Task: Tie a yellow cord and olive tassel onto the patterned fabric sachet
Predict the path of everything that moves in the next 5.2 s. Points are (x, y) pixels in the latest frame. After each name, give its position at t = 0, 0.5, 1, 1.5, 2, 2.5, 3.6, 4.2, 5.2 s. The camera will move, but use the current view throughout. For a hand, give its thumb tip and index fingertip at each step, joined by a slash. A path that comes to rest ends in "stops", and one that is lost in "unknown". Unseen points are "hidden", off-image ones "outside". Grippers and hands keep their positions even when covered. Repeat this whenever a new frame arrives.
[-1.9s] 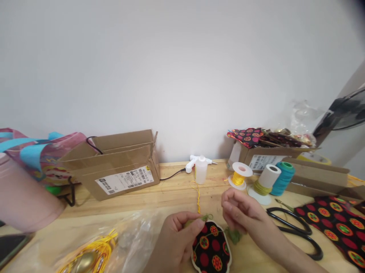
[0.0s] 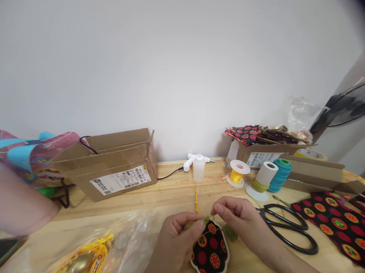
olive green tassel: (206, 220) (196, 212) (204, 220) (215, 239) (207, 235) (211, 236) (210, 232) (209, 231) (212, 229)
left hand: (209, 220)/(208, 223) (198, 215)/(198, 216) (209, 222)/(207, 222) (219, 239)/(218, 241) (213, 235)/(213, 236) (217, 238)/(217, 238) (218, 229)/(213, 233) (217, 232)/(215, 234) (216, 229)/(213, 229)

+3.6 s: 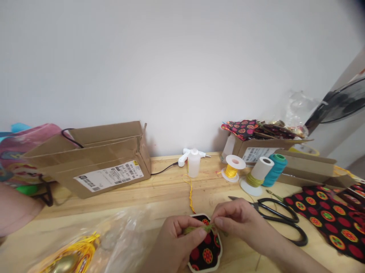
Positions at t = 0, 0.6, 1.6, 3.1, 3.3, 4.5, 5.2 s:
left hand: (211, 226)/(206, 229) (210, 229)/(208, 230) (209, 226)/(206, 225) (203, 222)/(210, 219) (204, 228)/(212, 229) (201, 229)/(209, 232) (207, 228)/(210, 240)
right hand: (212, 220)/(212, 233) (214, 222)/(210, 224) (212, 217)/(210, 227) (210, 224)/(208, 229) (210, 225)/(208, 229) (210, 227)/(209, 233) (211, 229)/(206, 231)

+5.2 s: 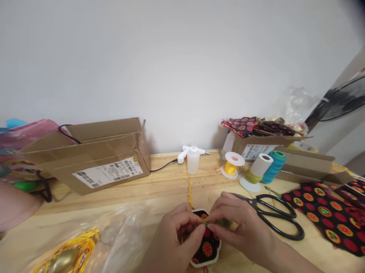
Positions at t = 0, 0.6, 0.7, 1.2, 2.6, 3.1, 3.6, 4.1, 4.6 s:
left hand: (205, 223)/(209, 235) (201, 223)/(205, 237) (200, 221)/(203, 234) (202, 224)/(202, 235) (202, 228)/(203, 236) (203, 228)/(202, 236) (207, 220)/(210, 230) (210, 226)/(209, 228) (209, 223)/(209, 238)
right hand: (209, 224)/(205, 226) (207, 219)/(207, 227) (206, 218)/(206, 226) (212, 218)/(210, 225) (214, 219)/(206, 225) (216, 218)/(209, 225) (214, 218)/(205, 224) (214, 217)/(209, 223) (217, 221)/(214, 229)

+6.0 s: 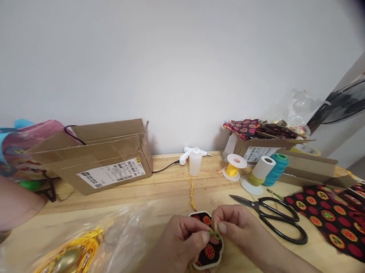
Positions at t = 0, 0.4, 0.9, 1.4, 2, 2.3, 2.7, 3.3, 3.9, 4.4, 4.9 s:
olive green tassel: (212, 233) (210, 229) (210, 229) (205, 228) (208, 224) (197, 211) (191, 205) (197, 217) (193, 215) stops
black scissors: (271, 214) (271, 214) (271, 214) (271, 214) (271, 214) (271, 214) (265, 213) (250, 252) (225, 227) (223, 216) (227, 207)
left hand: (209, 231)/(209, 237) (210, 226)/(212, 241) (210, 227)/(212, 240) (216, 233)/(216, 230) (208, 222)/(207, 240) (198, 211)/(197, 225) (190, 204)/(192, 207) (198, 217)/(199, 222) (194, 217)/(194, 228) (196, 212)/(196, 226) (196, 214)/(195, 216)
right hand: (212, 226)/(215, 234) (212, 223)/(216, 231) (212, 218)/(216, 230) (214, 214)/(218, 227) (219, 215)/(216, 223) (249, 187)/(246, 190) (288, 225)/(278, 218) (202, 233)/(214, 196) (194, 218)/(203, 193) (205, 212)/(208, 201) (209, 209)/(206, 187)

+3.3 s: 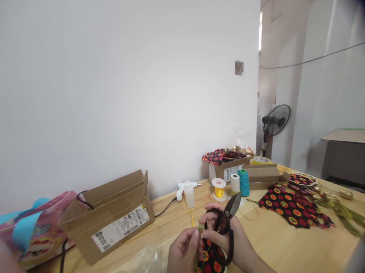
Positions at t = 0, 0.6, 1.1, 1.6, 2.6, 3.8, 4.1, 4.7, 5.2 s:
olive green tassel: (200, 231) (197, 230) (198, 230) (197, 230) (188, 223) (189, 224) (192, 225) (205, 233) (204, 232)
black scissors: (224, 226) (213, 222) (213, 221) (217, 217) (211, 228) (225, 210) (222, 215) (225, 217) (225, 217)
left hand: (200, 229)/(203, 237) (197, 229)/(200, 241) (198, 228)/(201, 242) (199, 229)/(199, 235) (189, 224)/(189, 222) (189, 222)/(193, 227) (193, 224)/(197, 230) (205, 232)/(210, 245) (205, 232)/(210, 240)
right hand: (202, 231)/(205, 209) (197, 229)/(199, 211) (204, 226)/(203, 215) (208, 226)/(202, 209) (205, 231)/(199, 210) (222, 210)/(216, 203) (219, 214)/(211, 206) (203, 226)/(206, 236) (203, 226)/(208, 235)

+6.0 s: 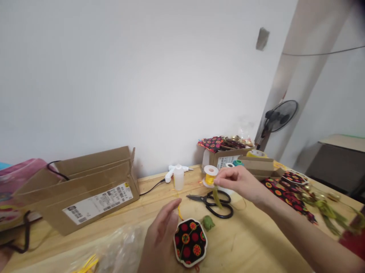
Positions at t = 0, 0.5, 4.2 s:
olive green tassel: (217, 197) (211, 222) (174, 210)
black scissors: (212, 202) (212, 202) (220, 191)
left hand: (180, 209)/(181, 201) (229, 253)/(234, 265) (175, 213)/(179, 216)
right hand: (214, 181)/(217, 189) (205, 186)/(205, 196) (213, 188)/(204, 204)

